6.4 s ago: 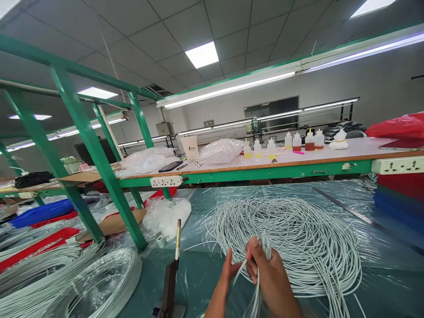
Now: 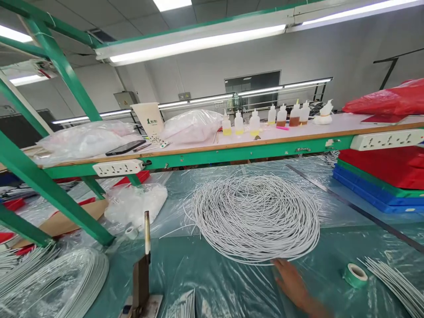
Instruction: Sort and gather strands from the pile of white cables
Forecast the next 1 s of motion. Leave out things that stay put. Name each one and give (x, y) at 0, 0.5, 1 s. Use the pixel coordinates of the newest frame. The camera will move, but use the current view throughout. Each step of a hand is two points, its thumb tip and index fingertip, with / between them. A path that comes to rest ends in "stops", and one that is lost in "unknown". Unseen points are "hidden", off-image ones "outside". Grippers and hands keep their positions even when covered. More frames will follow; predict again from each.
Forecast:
right hand: (281, 276)/(270, 261) (264, 256)/(254, 240) (252, 240)/(256, 238)

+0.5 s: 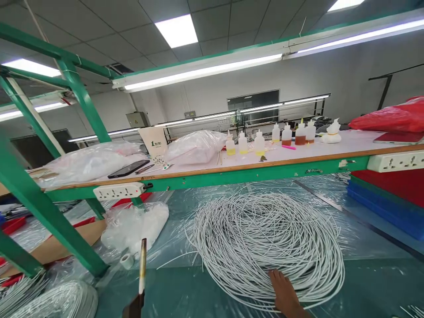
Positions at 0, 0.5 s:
right hand: (282, 298)/(268, 274) (265, 275)/(270, 273)

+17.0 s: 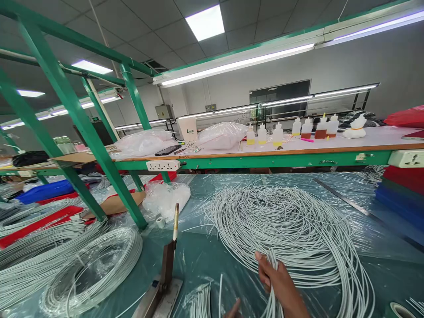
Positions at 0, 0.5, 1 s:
bunch of white cable strands: (272, 278) (269, 274) (267, 268)

